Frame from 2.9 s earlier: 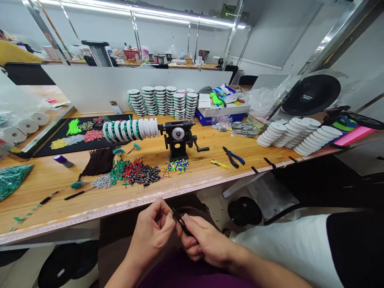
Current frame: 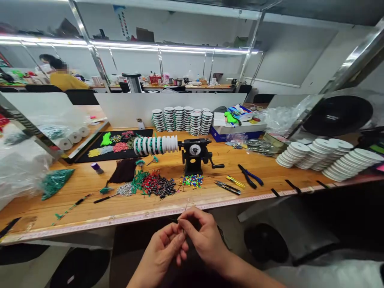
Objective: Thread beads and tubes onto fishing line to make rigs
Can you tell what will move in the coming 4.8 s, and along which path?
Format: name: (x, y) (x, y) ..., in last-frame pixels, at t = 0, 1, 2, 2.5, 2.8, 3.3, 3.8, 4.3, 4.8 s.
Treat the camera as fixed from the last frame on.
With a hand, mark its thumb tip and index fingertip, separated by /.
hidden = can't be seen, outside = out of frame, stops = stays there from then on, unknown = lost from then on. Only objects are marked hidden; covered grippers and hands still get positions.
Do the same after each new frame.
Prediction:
thin brown tube: (182, 214) (171, 228) (172, 227) (170, 228) (171, 228) (170, 230) (165, 228) (169, 233) (166, 237)
left hand: (187, 232)/(186, 240) (181, 230)/(177, 227) (184, 231)/(179, 227) (185, 232)/(180, 228) (188, 232)/(182, 227) (184, 231)/(182, 236) (182, 229)/(180, 234) (187, 237)/(190, 240) (190, 244)/(193, 244)
right hand: (179, 219)/(178, 226) (192, 239)/(192, 248) (189, 237)/(189, 244) (190, 238)/(190, 245) (186, 236)/(189, 244) (191, 225)/(186, 227) (191, 228)/(193, 239) (192, 231)/(183, 229) (193, 242)/(194, 253)

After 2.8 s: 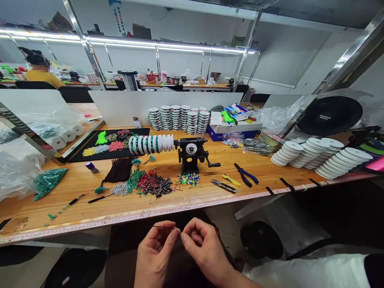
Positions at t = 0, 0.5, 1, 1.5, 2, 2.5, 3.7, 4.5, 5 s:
thin brown tube: (165, 227) (164, 229) (159, 228) (164, 233) (161, 237) (162, 238) hidden hidden (183, 197)
left hand: (183, 231)/(176, 226) (179, 230)/(176, 235) (176, 228)/(175, 233) (182, 236)/(185, 239) (185, 243)/(187, 243) (184, 243)/(189, 243) (156, 167)/(153, 166) (152, 156)/(150, 161) (150, 172)/(147, 172)
right hand: (181, 235)/(184, 242) (185, 224)/(181, 226) (185, 227)/(188, 238) (187, 230)/(178, 229) (188, 241)/(188, 251) (190, 240)/(188, 250) (196, 227)/(196, 239) (202, 218)/(200, 228) (193, 203)/(193, 212)

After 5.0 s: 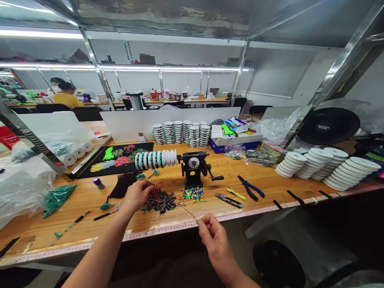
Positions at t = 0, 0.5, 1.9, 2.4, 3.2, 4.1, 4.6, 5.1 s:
thin brown tube: (189, 213) (182, 213) (184, 221) (186, 225) (159, 219) (184, 212) (188, 213) (182, 215)
small red rig piece: hidden (173, 243) (180, 256) hidden hidden hidden hidden hidden
left hand: (156, 186)/(153, 187) (175, 221)/(173, 220) (185, 245)/(186, 247) (189, 254)/(187, 257) (162, 232)/(160, 229) (183, 219)/(183, 217) (186, 220)/(188, 219) (187, 220)/(180, 227)
right hand: (199, 219)/(200, 229) (191, 219)/(188, 226) (181, 235)/(185, 244) (183, 242)/(187, 252) (187, 192)/(184, 194) (190, 234)/(184, 233) (196, 224)/(192, 224) (190, 222)/(186, 225)

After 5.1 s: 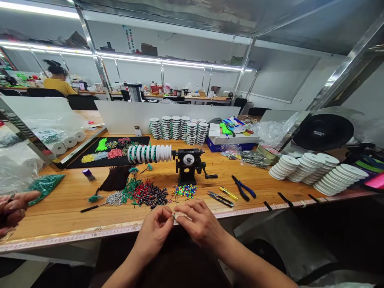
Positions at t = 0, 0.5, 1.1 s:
thin brown tube: (172, 212) (168, 200) (173, 214)
left hand: (177, 218)/(169, 224) (164, 211)/(175, 209) (174, 210)/(169, 218)
right hand: (180, 220)/(175, 222) (168, 200)/(169, 204) (176, 209)/(172, 212)

